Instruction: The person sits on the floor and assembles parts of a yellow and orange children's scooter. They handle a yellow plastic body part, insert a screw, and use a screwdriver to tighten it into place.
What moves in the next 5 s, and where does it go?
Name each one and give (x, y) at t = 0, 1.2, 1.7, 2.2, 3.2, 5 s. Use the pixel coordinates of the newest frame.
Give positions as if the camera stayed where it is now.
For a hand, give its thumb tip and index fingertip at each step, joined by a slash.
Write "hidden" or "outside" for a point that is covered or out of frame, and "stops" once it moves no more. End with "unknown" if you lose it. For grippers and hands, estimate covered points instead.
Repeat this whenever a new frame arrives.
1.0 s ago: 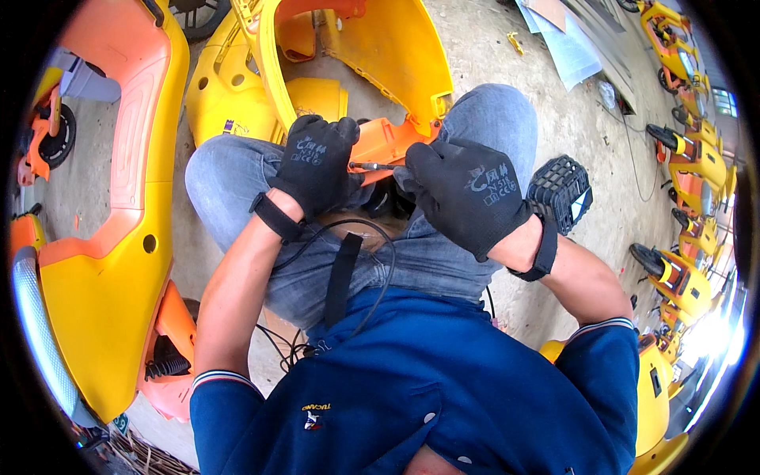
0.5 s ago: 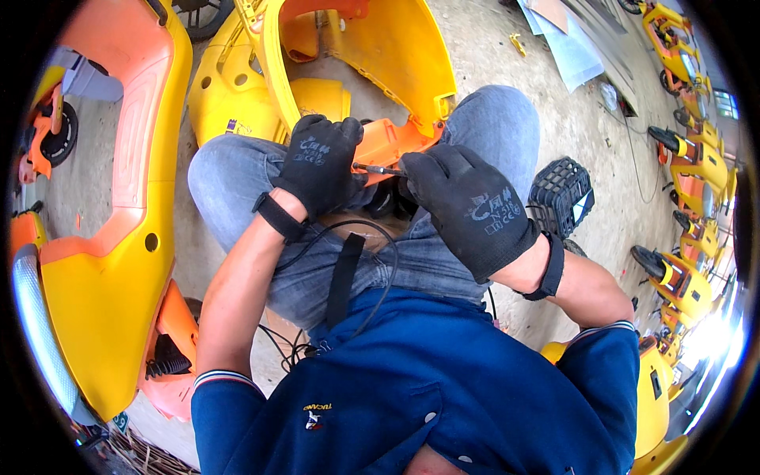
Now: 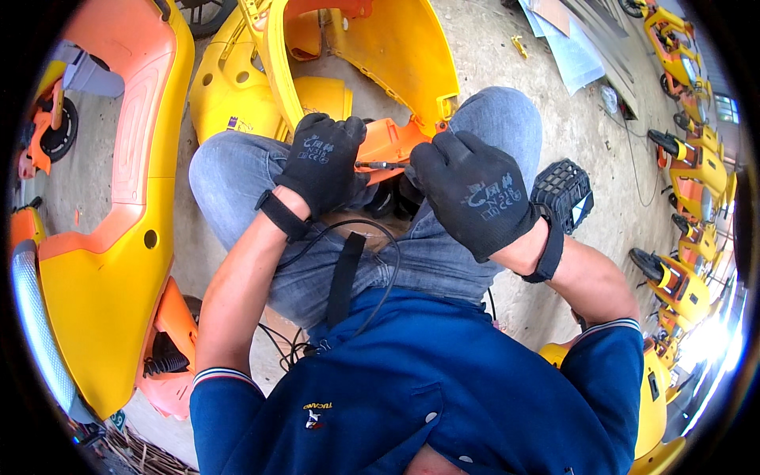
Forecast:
yellow and orange scooter body shell: (368, 68) (358, 66) (359, 66) (355, 70) (352, 81) (356, 48)
screwdriver with metal shaft: (401, 166) (418, 163) (469, 84) (446, 72) (401, 71) (402, 58)
left hand: (367, 174)/(360, 141) (364, 176)/(361, 147) (358, 142)/(354, 99) (325, 115)/(289, 102) (338, 157)/(331, 141) (317, 131)/(347, 122)
right hand: (432, 180)/(422, 159) (443, 175)/(431, 156) (508, 104)/(487, 82) (451, 94)/(430, 78) (402, 76)/(389, 72) (402, 70)/(385, 75)

